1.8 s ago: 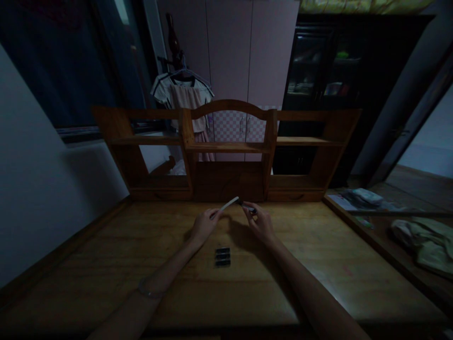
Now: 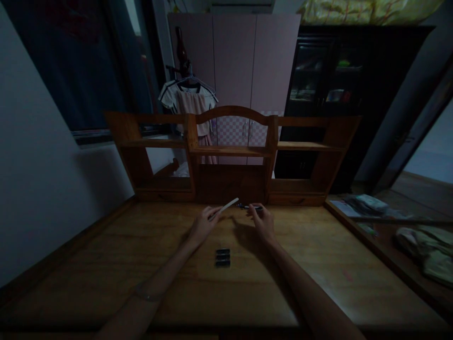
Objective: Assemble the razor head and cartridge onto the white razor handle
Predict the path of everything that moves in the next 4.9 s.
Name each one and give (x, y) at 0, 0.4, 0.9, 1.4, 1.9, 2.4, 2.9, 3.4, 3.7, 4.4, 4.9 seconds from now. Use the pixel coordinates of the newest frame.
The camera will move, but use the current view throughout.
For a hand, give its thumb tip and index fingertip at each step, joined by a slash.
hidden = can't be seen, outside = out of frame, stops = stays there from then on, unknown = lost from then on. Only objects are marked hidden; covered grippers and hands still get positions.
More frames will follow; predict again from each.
right hand: (253, 207)/(250, 207) (252, 208)/(248, 207) (247, 213)/(244, 208) (248, 212)/(245, 208) (246, 214)/(242, 209) (250, 210)/(247, 208) (251, 210)/(247, 208) (252, 209)/(248, 207) stops

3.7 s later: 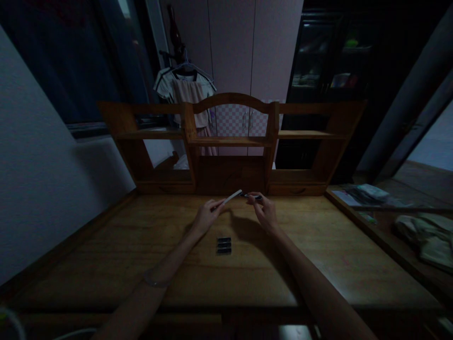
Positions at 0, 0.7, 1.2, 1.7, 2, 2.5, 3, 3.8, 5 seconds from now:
right hand: (253, 198)/(249, 196) (253, 197)/(250, 195) (254, 197)/(250, 195) (252, 198)/(250, 192) (252, 198)/(251, 193) (255, 197)/(254, 193) (250, 200)/(249, 193) (251, 208)/(246, 197) (252, 210)/(246, 202)

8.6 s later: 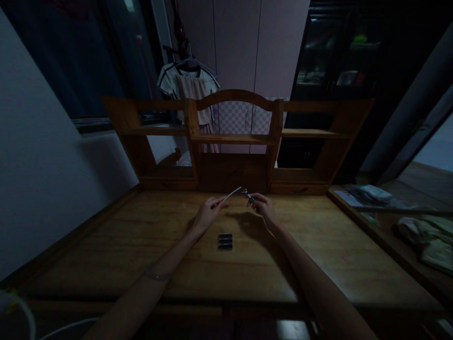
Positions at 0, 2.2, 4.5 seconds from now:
white toothbrush with dark bristles: (228, 195) (209, 222) hidden
left hand: (224, 202)/(226, 197) (204, 223)/(204, 213) (227, 232)/(226, 230)

